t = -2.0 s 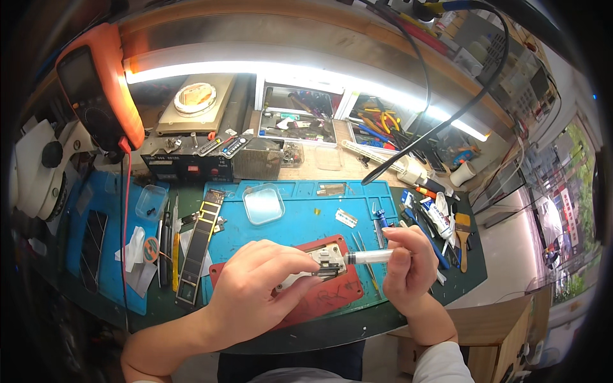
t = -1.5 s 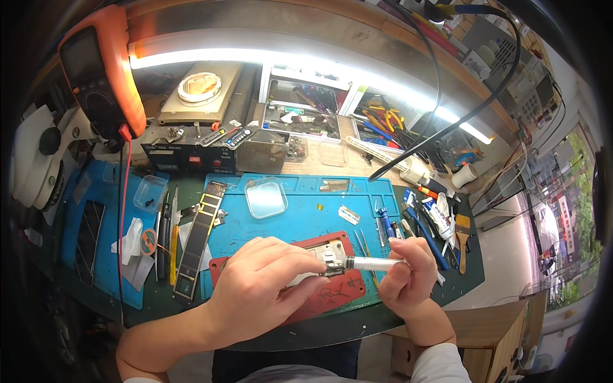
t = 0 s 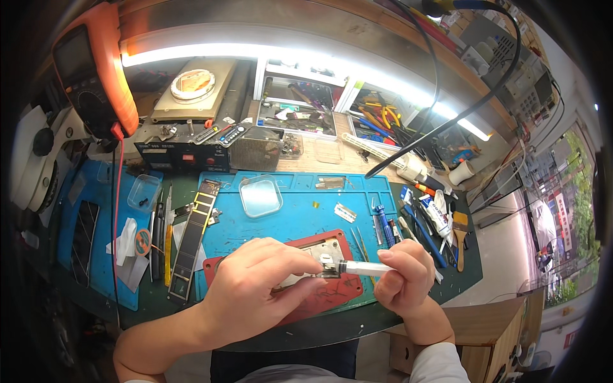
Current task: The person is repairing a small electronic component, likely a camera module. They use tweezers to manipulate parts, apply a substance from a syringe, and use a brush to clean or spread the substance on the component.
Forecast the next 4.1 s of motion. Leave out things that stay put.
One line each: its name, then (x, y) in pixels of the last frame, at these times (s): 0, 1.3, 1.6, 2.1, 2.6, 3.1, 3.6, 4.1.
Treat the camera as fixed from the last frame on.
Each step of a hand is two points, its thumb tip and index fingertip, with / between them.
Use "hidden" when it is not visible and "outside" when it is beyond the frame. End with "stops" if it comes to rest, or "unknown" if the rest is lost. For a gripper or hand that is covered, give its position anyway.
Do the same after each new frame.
clear syringe with white paste: (369, 269) (367, 269) (373, 267) (366, 263) (366, 263) (366, 266) (375, 265) (376, 189)
small black electronic component: (329, 272) (325, 270) (325, 270) (326, 271) (326, 271) (325, 272) (324, 271) (313, 256)
right hand: (382, 273)/(385, 250) (363, 268)/(374, 255) (379, 258)/(389, 247) (374, 248)/(383, 250) (371, 249)/(382, 254) (359, 256)/(380, 258) (371, 258)/(389, 257) (380, 197)/(383, 185)

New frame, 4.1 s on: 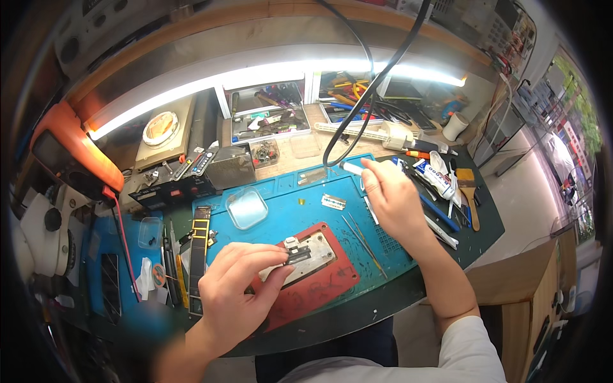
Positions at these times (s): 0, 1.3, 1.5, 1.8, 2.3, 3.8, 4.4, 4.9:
clear syringe with white paste: (356, 170) (341, 181) stops
small black electronic component: (298, 255) (314, 258) (320, 258) (325, 257) (331, 251) (328, 251) (316, 256) (311, 262)
left hand: (286, 270)/(281, 260) (303, 271)/(299, 261) (308, 270)/(301, 261) (309, 270)/(302, 260) (312, 270)/(303, 262) (304, 263)/(293, 261) (299, 266)/(290, 256) (304, 280)/(294, 266)
right hand: (363, 177)/(365, 164) (330, 259)/(330, 253) (334, 254)/(334, 249) (343, 249)/(341, 247) (355, 241)/(350, 240) (360, 238)/(358, 239) (342, 250)/(339, 246) (330, 266)/(325, 256)

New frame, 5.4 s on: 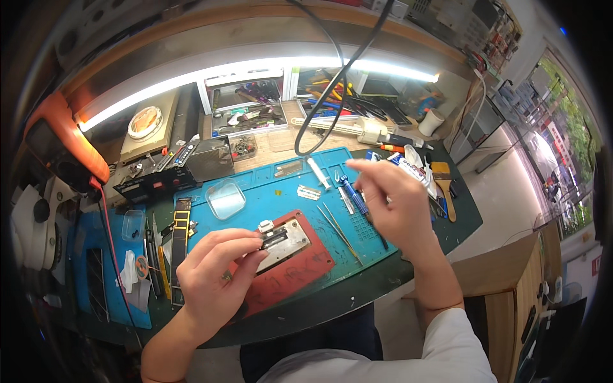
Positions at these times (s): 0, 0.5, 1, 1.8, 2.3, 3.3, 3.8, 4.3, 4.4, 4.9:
small black electronic component: (273, 237) (246, 257) (195, 250) (190, 257) (180, 264) (196, 253) (193, 251) (193, 253) stops
metal tweezers: (341, 235) (341, 235) (363, 215) (337, 242) (339, 250) (379, 235) (360, 205) (353, 212) (351, 209) (344, 213)
red heating platform with metal plate: (276, 267) (276, 267) (276, 267) (259, 269) (258, 271) (265, 261) stops
left hand: (261, 253)/(255, 244) (234, 271)/(227, 266) (192, 266)/(182, 262) (190, 272)/(176, 271) (182, 277)/(165, 277) (195, 266)/(179, 265) stops
right hand: (363, 184)/(355, 171) (345, 223)/(336, 213) (331, 205)/(327, 194) (322, 279)/(297, 204) (321, 279)/(299, 201) (357, 210)/(333, 180) (347, 194)/(339, 173) (331, 203)/(330, 182) (330, 203)/(328, 183) (324, 206)/(320, 187)

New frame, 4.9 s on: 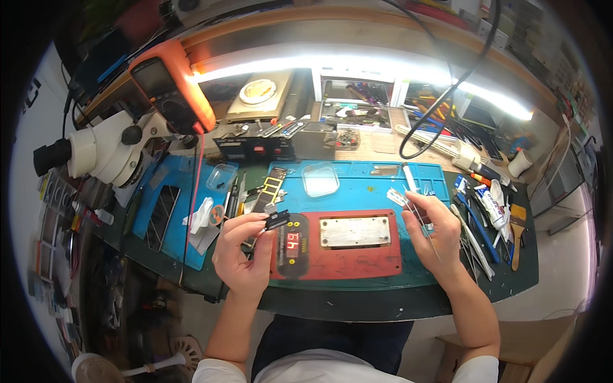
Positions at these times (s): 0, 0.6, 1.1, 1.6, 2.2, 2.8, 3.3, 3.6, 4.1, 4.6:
small black electronic component: (277, 219) (304, 233) (333, 196) (335, 196) (334, 195) (335, 200) stops
metal tweezers: (422, 225) (418, 216) (462, 204) (425, 234) stops
black-handled precision knife: hidden hidden hidden (446, 215) (448, 232) (429, 252) (413, 277) (404, 278) stops
left hand: (269, 230)/(258, 224) (295, 241)/(288, 234) (321, 209)/(318, 197) (319, 206)/(317, 195) (318, 204)/(316, 194) (317, 211)/(317, 200) (320, 214)/(316, 202) stops
right hand: (406, 214)/(408, 195) (406, 216)/(407, 199) (439, 198)/(442, 187) (438, 240)/(434, 227) (444, 242)/(448, 225) (408, 247)/(411, 234) (402, 274)/(395, 261) (394, 277)/(385, 261) stops

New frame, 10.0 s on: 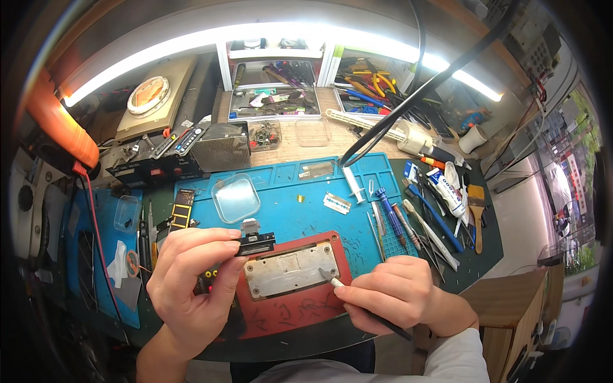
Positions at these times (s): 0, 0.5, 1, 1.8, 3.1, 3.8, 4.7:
black-handled precision knife: (366, 308) (363, 306) (385, 291) (377, 303) (371, 299) (369, 298) (395, 273)
right hand: (353, 297)/(341, 289) (349, 300)/(340, 288) (368, 289)/(361, 272) (361, 298)/(357, 288) (354, 297)/(350, 285) (349, 299)/(346, 284) (384, 261)/(379, 258)

